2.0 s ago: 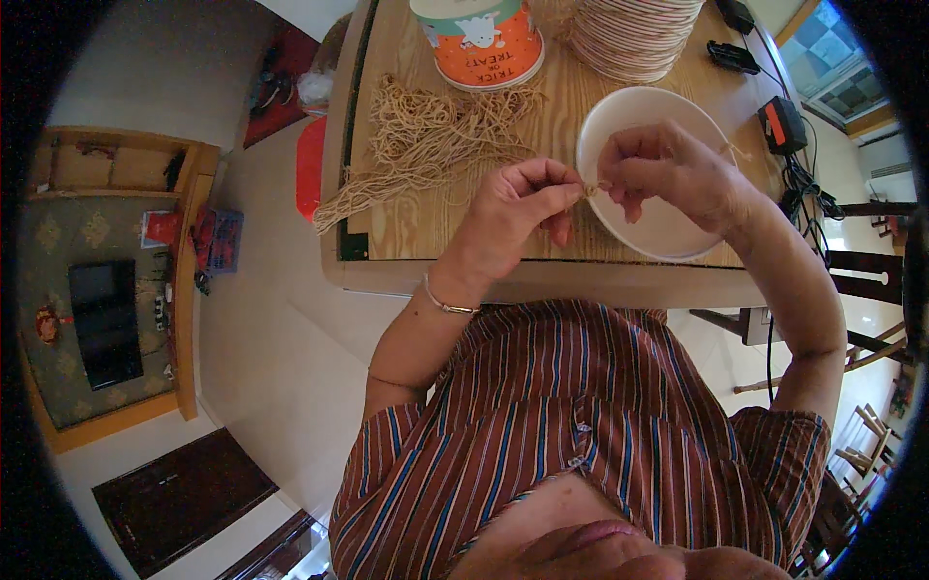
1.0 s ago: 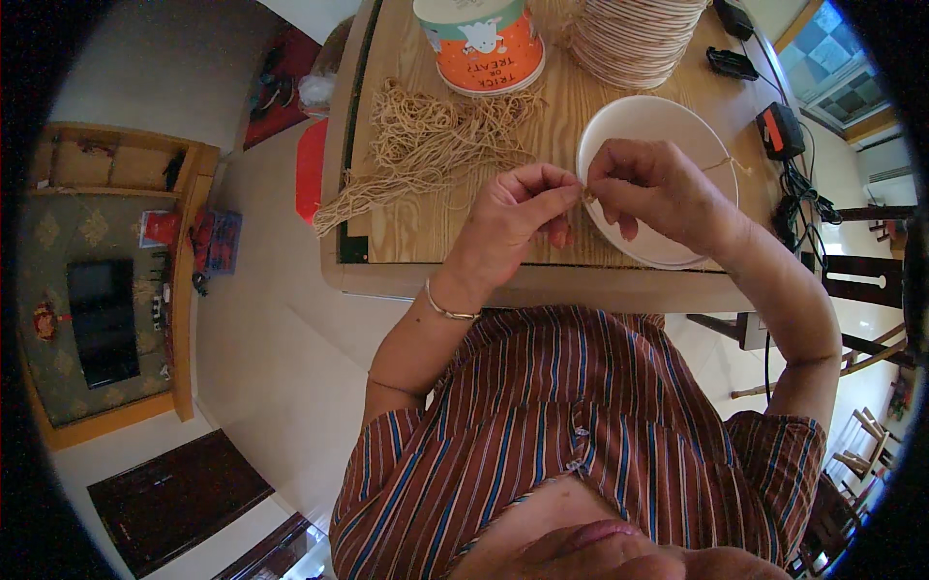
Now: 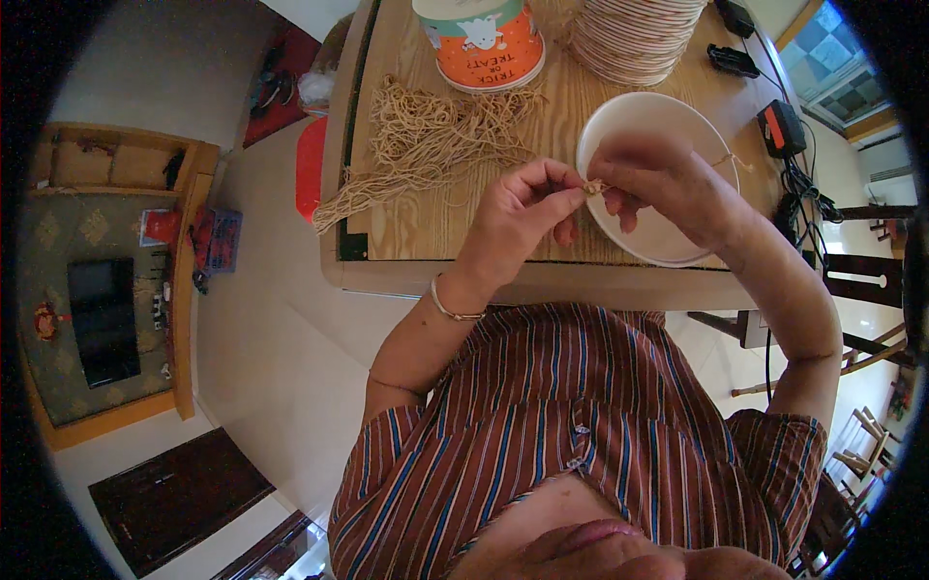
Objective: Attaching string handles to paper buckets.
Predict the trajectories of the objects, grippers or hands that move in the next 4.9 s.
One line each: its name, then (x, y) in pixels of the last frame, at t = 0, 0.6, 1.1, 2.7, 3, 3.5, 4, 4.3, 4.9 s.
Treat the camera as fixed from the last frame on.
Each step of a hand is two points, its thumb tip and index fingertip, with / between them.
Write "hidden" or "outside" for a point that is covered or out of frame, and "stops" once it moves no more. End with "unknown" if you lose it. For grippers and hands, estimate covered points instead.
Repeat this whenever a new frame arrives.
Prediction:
orange Halloween paper bucket: (658, 178) (660, 181) (661, 179) (663, 181) (665, 182) (666, 186) (663, 184) (658, 186) (661, 203)
tan string handle: (592, 187) (590, 185) (590, 188) (594, 191) (595, 195) (597, 188) (601, 191) (603, 184) (594, 167)
left hand: (576, 194)/(579, 190) (574, 188)/(579, 186) (576, 189)/(580, 188) (582, 204)/(576, 197) (588, 209)/(583, 201) (587, 205)/(589, 181) stops
right hand: (601, 176)/(600, 185) (596, 196)/(596, 191) (601, 184)/(607, 183) (614, 187)/(617, 182) (612, 191)/(618, 185) (606, 183)/(611, 176) (611, 171)/(600, 132) (619, 170)/(604, 134) (599, 169)/(594, 150)

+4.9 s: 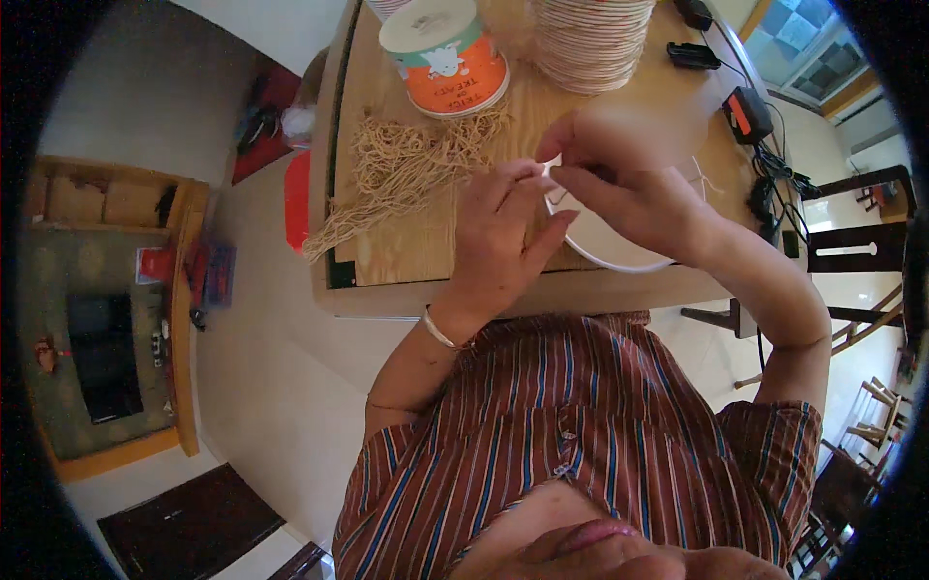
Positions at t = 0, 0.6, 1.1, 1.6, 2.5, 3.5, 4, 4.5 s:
orange Halloween paper bucket: (621, 203) (621, 214) (635, 222) (646, 230) hidden hidden hidden outside
tan string handle: (553, 177) (588, 150) (554, 214) (571, 220) hidden hidden outside outside
left hand: (554, 210)/(543, 185) (542, 191)/(535, 189) (547, 194)/(543, 192) (572, 229)/(557, 228) unknown
right hand: (556, 179)/(549, 161) (659, 105)/(662, 105) (636, 153)/(634, 156) (703, 222)/(712, 223) unknown

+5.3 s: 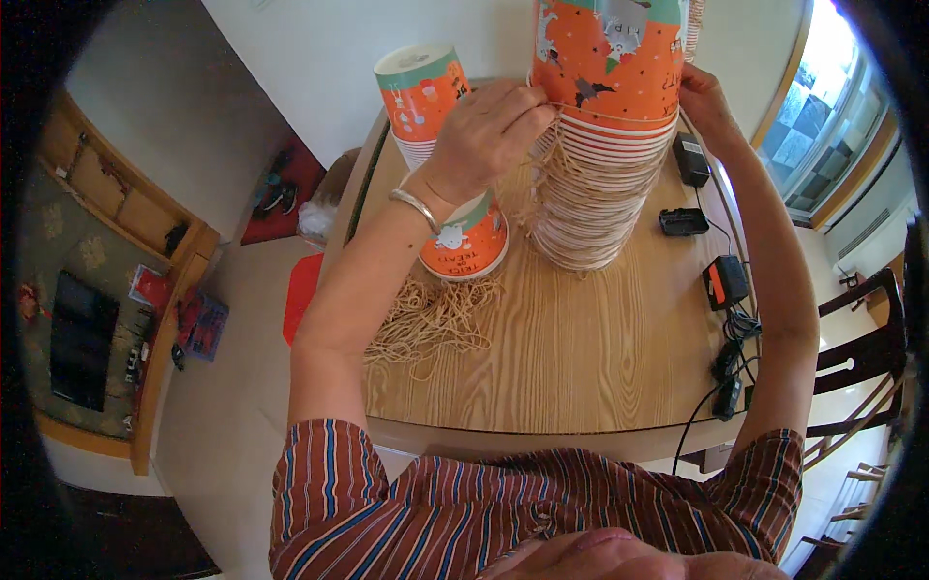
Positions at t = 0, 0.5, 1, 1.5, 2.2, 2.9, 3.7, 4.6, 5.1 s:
orange Halloween paper bucket: (608, 62) (603, 61) (601, 57) (600, 141) stops
orange Halloween paper bucket: (463, 236) (463, 236) (463, 236) (463, 236) (455, 224) (418, 213) (312, 163) (450, 360) (565, 388)
short stack of orange paper buckets: hidden hidden hidden hidden hidden (474, 241) (449, 204) (449, 240) (449, 240)
tan string handle: (557, 112) (564, 127) (582, 137) hidden hidden hidden hidden hidden hidden
left hand: (532, 125)/(546, 110) (539, 144)/(554, 127) (553, 145)/(558, 122) (461, 182)/(449, 155) (481, 197)/(430, 144) (393, 173)/(376, 150) (246, 132)/(255, 113) (341, 355)/(386, 311) (406, 376)/(405, 367)
right hand: (660, 77)/(645, 58) (670, 80)/(659, 66) (629, 168)/(622, 139) (559, 347)/(562, 333) (515, 288)/(515, 275) (484, 228)/(473, 233) (496, 225)/(490, 229) (512, 282)/(506, 269) (566, 313)/(560, 302)

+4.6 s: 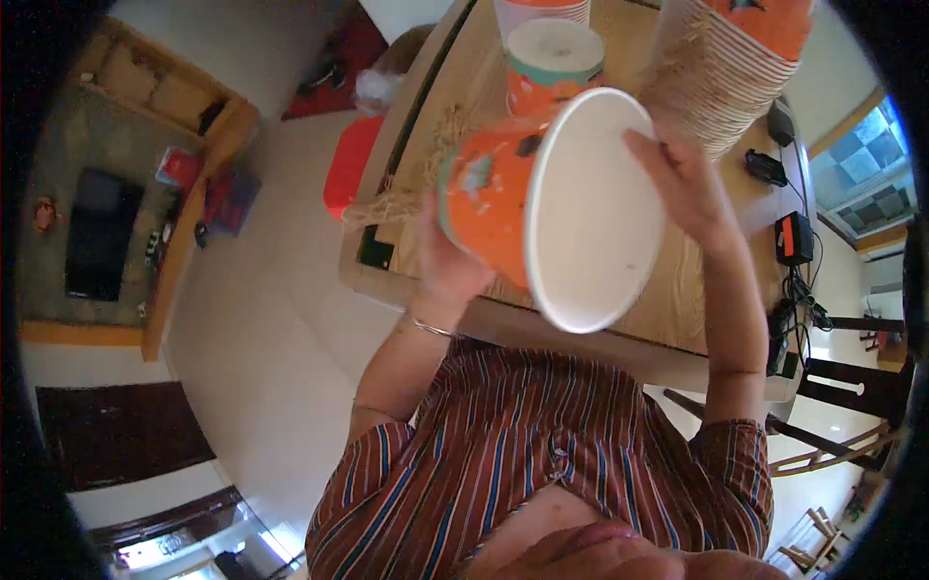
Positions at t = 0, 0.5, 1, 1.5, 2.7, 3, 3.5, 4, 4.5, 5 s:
orange Halloween paper bucket: (559, 206) (657, 277) (623, 286) stops
tan string handle: hidden hidden hidden hidden (563, 163) (550, 151) (583, 179) (602, 181) (602, 207) (594, 219)
left hand: (405, 191)/(474, 146) (464, 238)/(464, 228) (508, 191)/(512, 177) (504, 188)/(504, 177) (547, 180)/(552, 161) (507, 142)/(509, 129) (571, 158)/(563, 203) (579, 174)/(573, 184) (588, 211)/(589, 207) (573, 251)/(576, 245)
right hand: (626, 145)/(618, 132) (667, 200)/(660, 188) (618, 218)/(611, 202) (613, 191)/(611, 172) (562, 176)/(550, 155) (579, 168)/(582, 178) (594, 192)/(591, 199) (603, 192)/(612, 185) (624, 220)/(624, 210) (610, 262)/(611, 247)

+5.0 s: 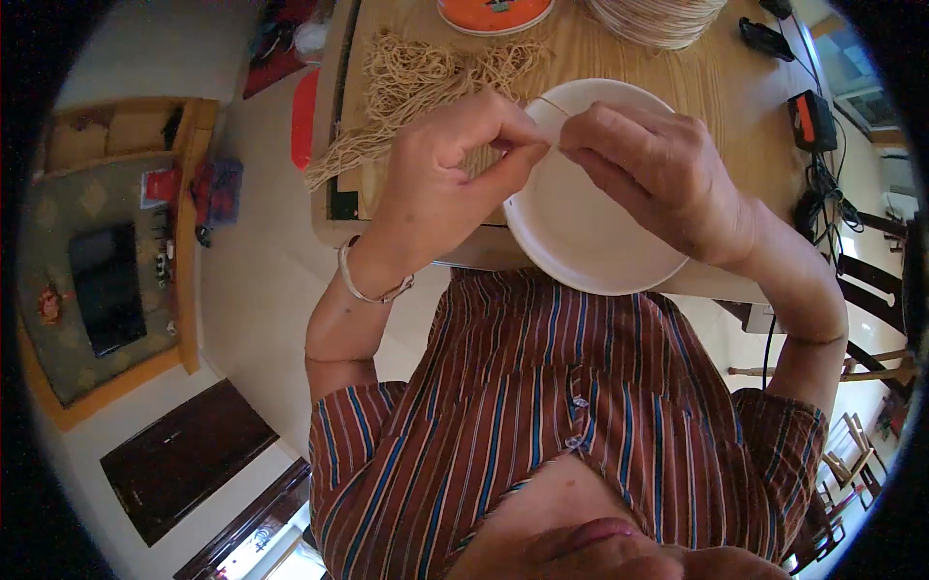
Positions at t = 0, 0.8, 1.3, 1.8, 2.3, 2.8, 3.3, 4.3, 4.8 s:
tan string handle: (553, 107) (510, 156) (510, 160) (510, 159) (511, 158) (509, 155) (508, 145) (514, 132) (546, 147)
left hand: (536, 152)/(536, 144) (447, 180)/(451, 166) (493, 222)/(494, 198) (496, 221)/(492, 198) (496, 221)/(494, 201) (496, 220)/(494, 203) (495, 213)/(496, 201) (506, 168)/(508, 151) (523, 155)/(530, 136)
right hand: (587, 159)/(583, 140) (554, 217)/(553, 219) (549, 211)/(555, 209) (542, 210)/(553, 213) (543, 208)/(549, 206) (537, 211)/(537, 208) (534, 205)/(534, 202) (542, 192)/(545, 179) (564, 215)/(525, 175)

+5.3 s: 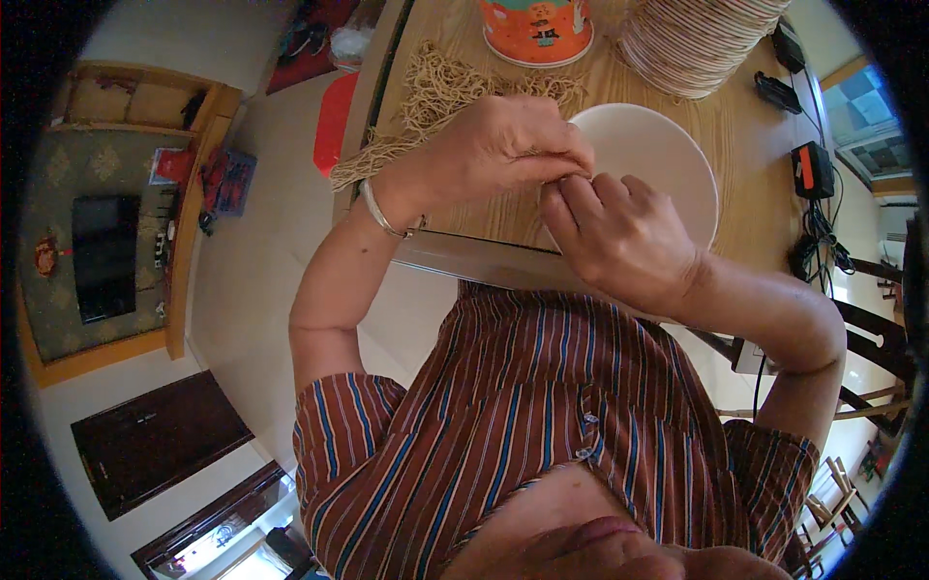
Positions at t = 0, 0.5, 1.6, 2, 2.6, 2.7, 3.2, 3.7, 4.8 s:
orange Halloween paper bucket: (630, 206) (639, 177) (646, 180) (644, 180) (647, 180) stops
tan string handle: (584, 174) (579, 153) (580, 200) (564, 172) (565, 168) (567, 168) (572, 162) (574, 164) (582, 186)
left hand: (567, 174)/(581, 164) (567, 159)/(587, 148) (576, 223)/(575, 210) (555, 207)/(548, 194) (557, 199)/(555, 188) (559, 197)/(557, 186) (565, 193)/(564, 181) stops
right hand: (573, 233)/(568, 204) (578, 201)/(593, 196) (575, 194)/(586, 210) (575, 202)/(578, 210) (584, 201)/(586, 191) (588, 200)/(589, 188) (589, 200)/(598, 181) (595, 191)/(600, 179) (593, 190)/(595, 198)

